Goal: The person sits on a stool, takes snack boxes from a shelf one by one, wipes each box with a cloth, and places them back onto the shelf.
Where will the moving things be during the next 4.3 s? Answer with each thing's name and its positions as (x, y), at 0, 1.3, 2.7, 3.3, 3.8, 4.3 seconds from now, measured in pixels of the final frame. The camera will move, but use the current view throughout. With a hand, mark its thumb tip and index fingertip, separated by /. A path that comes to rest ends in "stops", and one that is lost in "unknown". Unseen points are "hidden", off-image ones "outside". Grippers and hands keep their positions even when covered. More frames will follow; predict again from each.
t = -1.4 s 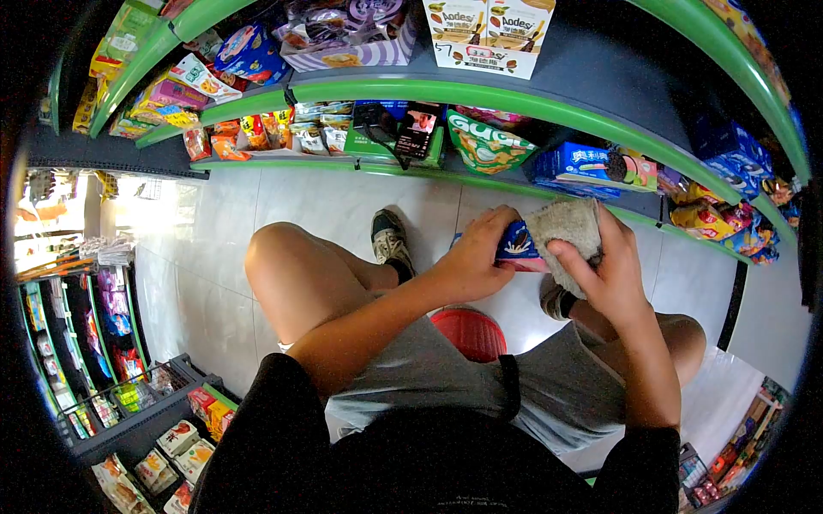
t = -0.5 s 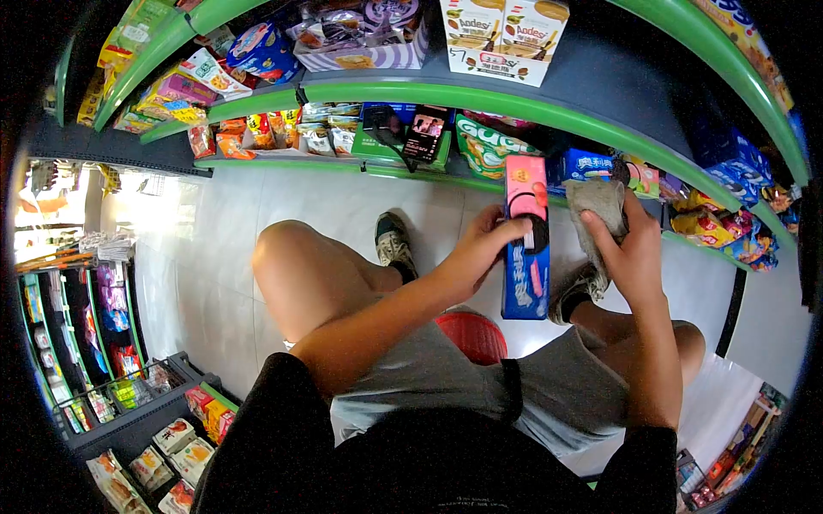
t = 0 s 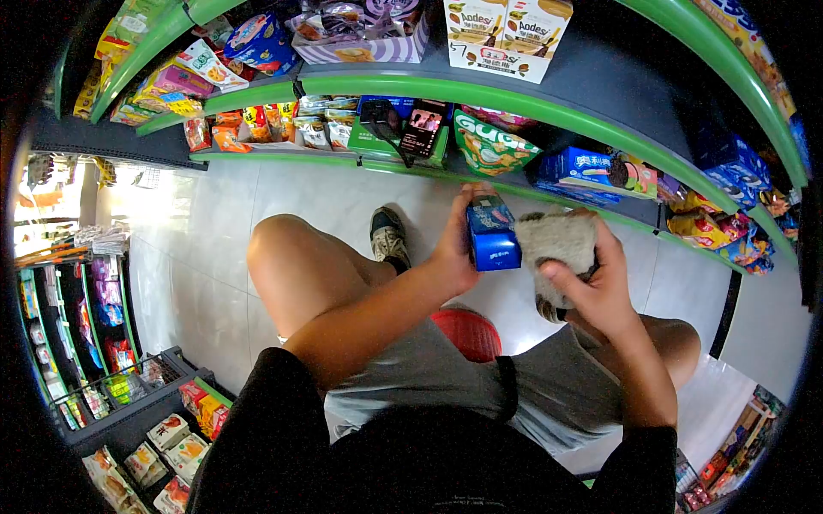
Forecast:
blue and pink Oreo box: (491, 231) (502, 243) (514, 247) (586, 217) (606, 207) (605, 212)
grey cleaning cloth: (557, 251) (560, 240) (625, 283) (648, 268) (644, 244) hidden
left hand: (466, 183)/(493, 195) (491, 197)/(514, 209) (511, 204)/(531, 233) (535, 166)/(568, 206) (560, 184)/(567, 190) (562, 207)/(559, 178)
right hand: (545, 265)/(558, 223) (549, 252)/(576, 222) (625, 232)/(602, 244) (652, 220)/(638, 217) (666, 221)/(654, 219) (676, 215)/(666, 204)

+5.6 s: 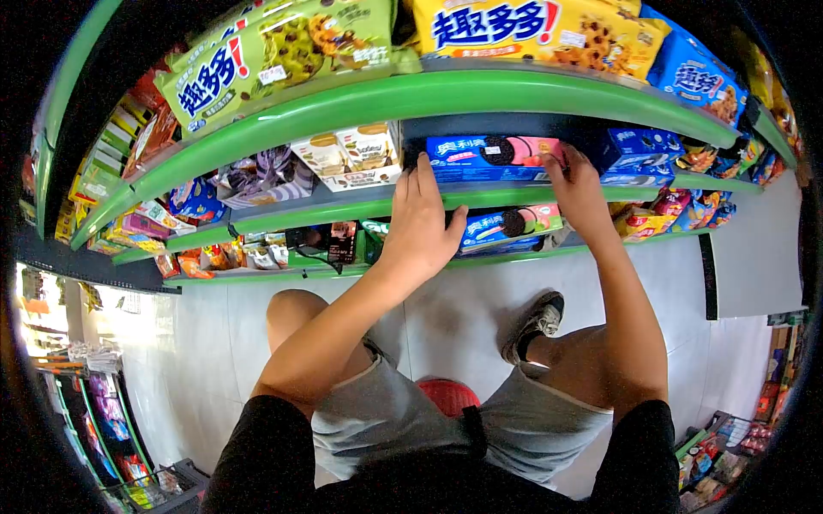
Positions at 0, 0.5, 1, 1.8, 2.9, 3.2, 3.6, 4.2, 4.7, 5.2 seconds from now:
blue and pink Oreo box: (494, 158) (487, 165) (494, 155) hidden (476, 101) (476, 101) (476, 101) (476, 101) hidden hidden
blue and green Oreo box: (509, 225) (509, 225) (509, 225) (509, 225) (509, 225) (508, 225) (506, 228) (503, 200) (493, 125) (488, 120)
left hand: (457, 206)/(421, 156) (444, 224)/(421, 165) (458, 213)/(426, 158) (470, 141)/(433, 106) (455, 256)/(453, 253) (460, 260)/(453, 240) (472, 269)/(465, 237) (457, 286)/(414, 219) (472, 167)/(421, 127) (463, 139)/(425, 113)
right hand: (549, 156)/(556, 154) (546, 163)/(556, 151) (545, 149)/(564, 140) (513, 123)/(529, 96) (564, 220)/(571, 223) (566, 227)/(567, 215) (551, 235)/(552, 227) (566, 224)/(574, 193) (544, 145)/(555, 123) (533, 128)/(540, 104)

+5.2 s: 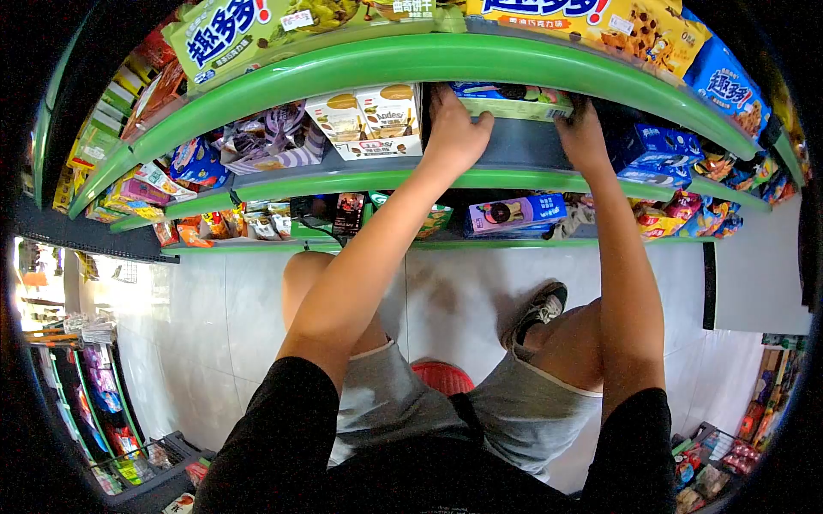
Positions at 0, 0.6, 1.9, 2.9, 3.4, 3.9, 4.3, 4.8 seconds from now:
blue and purple Oreo box: (517, 213) (517, 213) (517, 213) (517, 213) (517, 213) (515, 226) (502, 238) (517, 201)
left hand: (486, 117)/(447, 86) (479, 106)/(457, 80) (467, 106)/(450, 77) (490, 219)/(504, 182) (476, 242)/(471, 232) (474, 246)/(473, 238) (455, 274)/(444, 224) (418, 218)/(427, 211)
right hand: (557, 114)/(566, 91) (555, 109)/(561, 89) (554, 107)/(556, 92) (578, 175)/(575, 170) (580, 225)/(575, 207) (558, 224)/(560, 209) (564, 263)/(571, 238) (603, 227)/(607, 200)

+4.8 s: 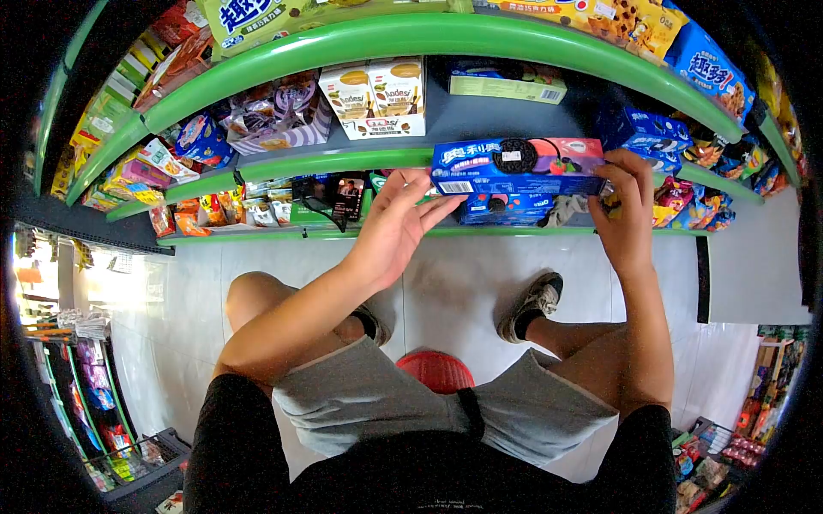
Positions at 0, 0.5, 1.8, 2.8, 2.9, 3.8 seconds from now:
blue and purple Oreo box: (517, 167) (522, 167) (513, 96) stops
left hand: (425, 183)/(433, 178) (446, 177)/(442, 170) (489, 121)/(456, 79) unknown
right hand: (598, 198)/(600, 168) (590, 190)/(604, 160) (557, 118)/(569, 94) (553, 116)/(567, 91) (552, 115)/(567, 90) (566, 203)/(567, 206)

